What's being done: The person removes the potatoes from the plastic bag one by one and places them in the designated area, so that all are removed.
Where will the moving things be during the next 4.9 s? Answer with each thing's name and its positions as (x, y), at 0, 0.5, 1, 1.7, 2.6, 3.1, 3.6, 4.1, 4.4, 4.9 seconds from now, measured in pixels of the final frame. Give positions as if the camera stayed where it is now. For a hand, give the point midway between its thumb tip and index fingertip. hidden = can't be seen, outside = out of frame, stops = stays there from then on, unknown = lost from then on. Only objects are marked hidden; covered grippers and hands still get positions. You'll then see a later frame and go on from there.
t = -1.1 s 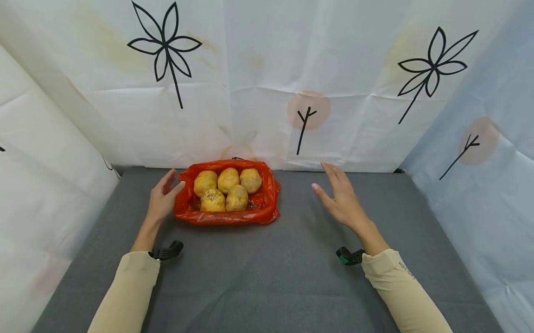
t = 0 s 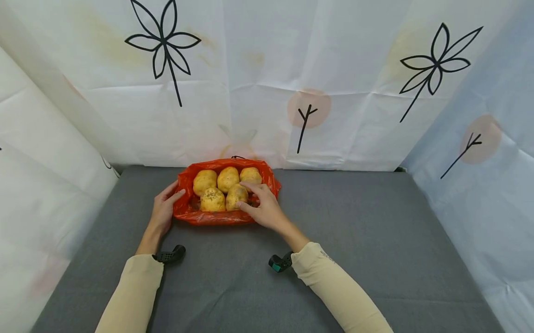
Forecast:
brownish yellow potato: (237, 197) (236, 198) (239, 194) (272, 179) (300, 184) (295, 183) (291, 183) stops
right hand: (237, 194) (229, 197) (231, 194) (267, 179) (293, 180) (288, 180) (285, 179) (287, 181) (288, 181) (292, 178)

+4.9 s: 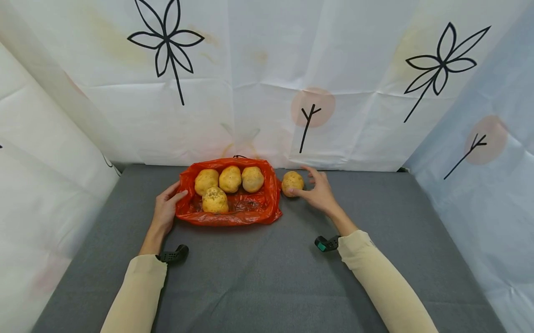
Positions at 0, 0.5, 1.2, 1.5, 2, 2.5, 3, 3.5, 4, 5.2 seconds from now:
speckled yellow potato: (215, 201) (215, 201) (215, 201) (215, 201) (215, 201) (214, 201) (216, 201) (221, 192) (227, 186) (289, 180)
right hand: (295, 178) (281, 179) (244, 191) (228, 197) (212, 200) (207, 200) (208, 199) (214, 193) (220, 186) (284, 179)

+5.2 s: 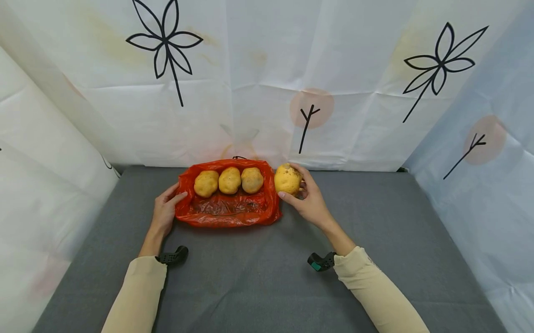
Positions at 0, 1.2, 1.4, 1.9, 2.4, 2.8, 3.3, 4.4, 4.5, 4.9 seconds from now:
speckled yellow potato: (288, 180) (319, 184) (316, 185) stops
right hand: (284, 179) (320, 178) (317, 180) (314, 179) (314, 178) (314, 178) (317, 175) (284, 170) (279, 170) (261, 170)

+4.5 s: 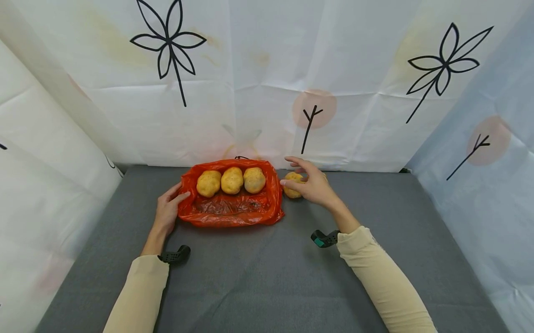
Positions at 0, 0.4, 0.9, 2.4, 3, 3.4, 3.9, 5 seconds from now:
dull yellow potato: (255, 180) (255, 180) (255, 180) (254, 181) (257, 177) (264, 177) (283, 175) (339, 174)
right hand: (282, 170) (264, 170) (250, 173) (246, 180) (250, 177) (259, 176) (280, 176) (337, 171)

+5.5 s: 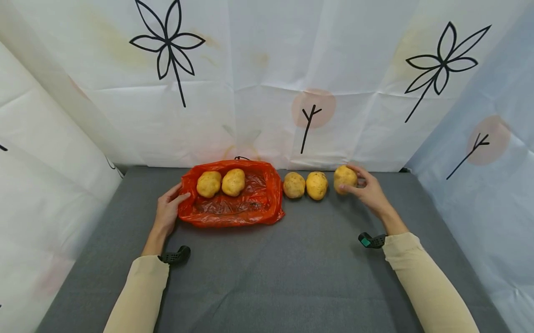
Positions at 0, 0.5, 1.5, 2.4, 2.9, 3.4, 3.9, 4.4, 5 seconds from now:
right hand: (344, 175) (341, 179) (336, 179) (341, 178) (345, 175) (337, 172) (320, 172) (290, 176) (259, 176)

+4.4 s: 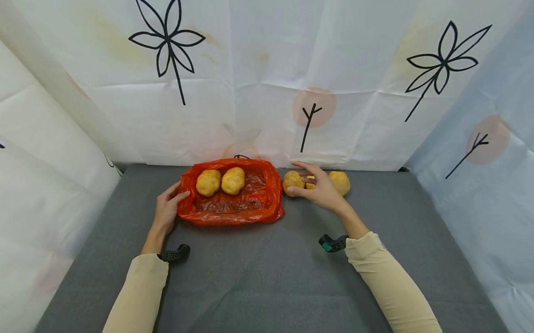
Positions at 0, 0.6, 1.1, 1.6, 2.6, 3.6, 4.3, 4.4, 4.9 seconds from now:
golden yellow potato: (233, 180) (233, 180) (233, 180) (233, 180) (232, 181) (237, 182) (249, 181) (251, 180) (268, 180)
right hand: (290, 175) (259, 175) (241, 175) (233, 175) (226, 176) (230, 179) (244, 179) (246, 179) (265, 179)

